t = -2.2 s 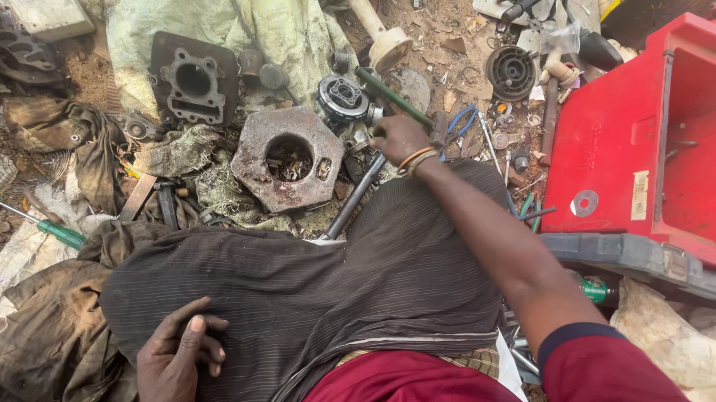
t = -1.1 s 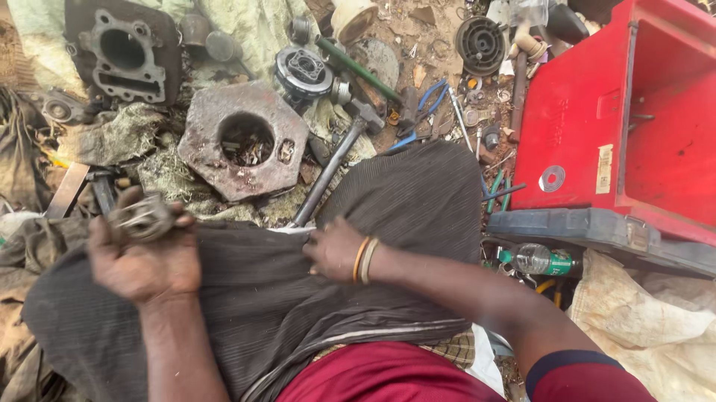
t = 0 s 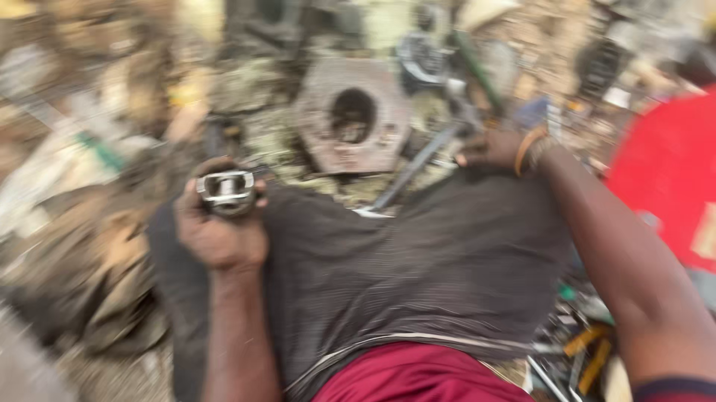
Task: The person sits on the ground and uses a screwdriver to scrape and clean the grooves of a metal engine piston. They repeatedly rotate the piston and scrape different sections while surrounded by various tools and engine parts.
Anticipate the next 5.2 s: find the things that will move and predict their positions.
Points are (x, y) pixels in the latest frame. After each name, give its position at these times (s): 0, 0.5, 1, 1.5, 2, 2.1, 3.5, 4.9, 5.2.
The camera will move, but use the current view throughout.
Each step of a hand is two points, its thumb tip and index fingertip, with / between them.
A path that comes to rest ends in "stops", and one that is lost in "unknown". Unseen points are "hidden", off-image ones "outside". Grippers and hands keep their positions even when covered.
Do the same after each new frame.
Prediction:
metal engine piston: (227, 191) (242, 169) (242, 157) (236, 166) (240, 169) (252, 169) (347, 153) (377, 171) (372, 161)
blue-handled screwdriver: hidden hidden hidden (628, 198) (628, 198) (611, 194) (383, 146) (403, 175) (412, 158)
left hand: (175, 183)/(207, 158) (212, 171)/(243, 158) (226, 152)/(243, 143) (238, 157)/(255, 148) (233, 165)/(252, 153) (231, 172)/(254, 156) (342, 160)/(335, 133) (383, 191)/(376, 146) (379, 187)/(363, 136)
right hand: (461, 164)/(469, 154) (520, 202)/(522, 185) (477, 223)/(489, 203) (472, 211)/(483, 196) (496, 168)/(495, 155) (509, 168)/(506, 156) (358, 168)/(357, 149) (395, 162)/(374, 155) (385, 174)/(382, 149)

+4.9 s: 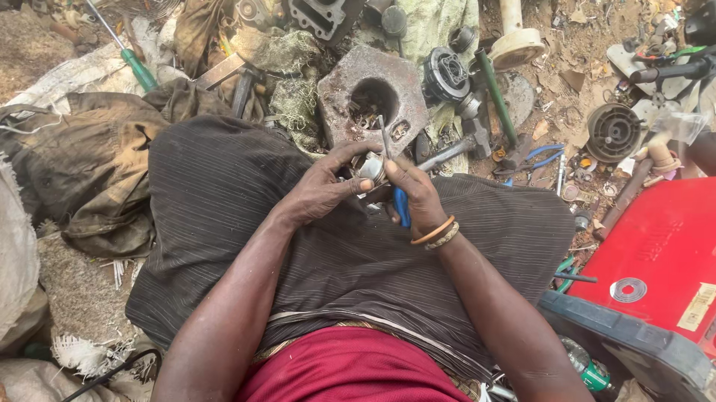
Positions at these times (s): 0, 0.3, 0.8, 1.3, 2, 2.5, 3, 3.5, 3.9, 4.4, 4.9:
metal engine piston: (373, 170) (371, 159) (372, 160) (372, 157) (387, 156) (380, 185) (395, 152) (393, 163) (398, 163) (400, 168) (399, 159)
blue-handled screwdriver: (394, 176) (406, 164) (406, 167) (408, 167) (423, 172) (412, 177) (433, 177) (421, 173) (435, 170) (445, 176) (440, 172)
left hand: (373, 188)/(378, 148) (369, 182)/(369, 136) (367, 174)/(369, 139) (359, 174)/(366, 134) (370, 163)/(366, 155) (366, 133)/(367, 126) (369, 136)/(373, 135) (215, 85)/(220, 75) unknown
right hand: (391, 165)/(375, 156) (379, 174)/(384, 153) (380, 173)/(385, 159) (378, 173)/(389, 157) (406, 163)/(399, 152) (405, 186)/(377, 172) (423, 146)/(391, 144) (392, 160)/(385, 149) (399, 189)/(397, 147) (393, 196)/(405, 145) (413, 178)/(399, 154)

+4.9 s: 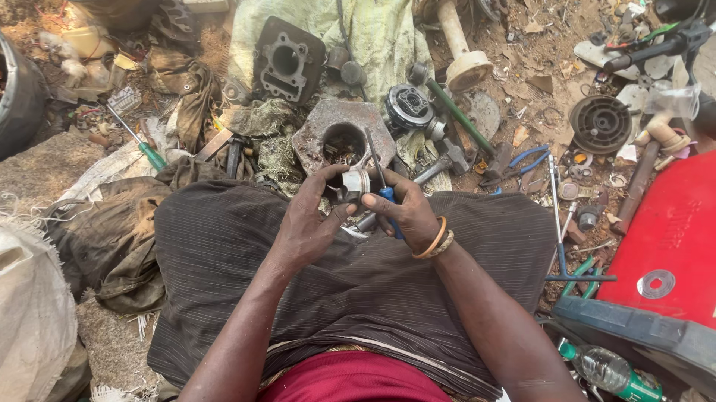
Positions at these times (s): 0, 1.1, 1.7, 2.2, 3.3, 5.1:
metal engine piston: (356, 183) (345, 186) (337, 194) (338, 192) (342, 187) (343, 203)
left hand: (357, 209)/(343, 170) (346, 206)/(332, 167) (345, 208)/(337, 177) (339, 210)/(329, 171) (326, 203)/(327, 175) unknown
right hand: (367, 198)/(359, 179) (355, 206)/(358, 176) (345, 219)/(352, 175) (346, 215)/(351, 181) (347, 208)/(360, 175) (349, 225)/(355, 186)

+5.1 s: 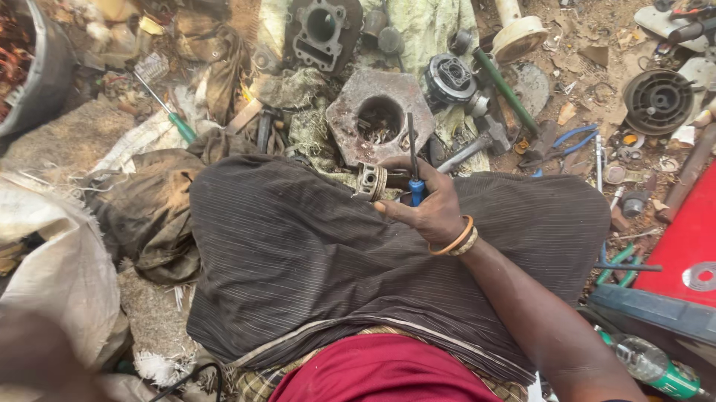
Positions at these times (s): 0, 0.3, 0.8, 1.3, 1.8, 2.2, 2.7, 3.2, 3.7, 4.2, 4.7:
metal engine piston: (371, 181) (371, 180) (359, 169) (333, 171) (328, 176) (317, 176) (335, 185) (357, 192) (340, 197) (9, 246) (214, 189)
blue-handled screwdriver: (415, 176) (418, 182) (408, 179) (383, 196) (378, 202) (378, 200) (376, 197) (401, 167) (406, 179) (386, 189) (396, 194)
right hand: (377, 205)/(385, 164) (375, 206)/(389, 167) (378, 194)/(383, 161) (380, 205)/(370, 183) (378, 210)/(365, 189) (373, 210)/(361, 188) (370, 203)/(367, 183) (398, 171)/(394, 161) (399, 161)/(394, 163) (378, 179)/(372, 166) (380, 184)/(369, 178)

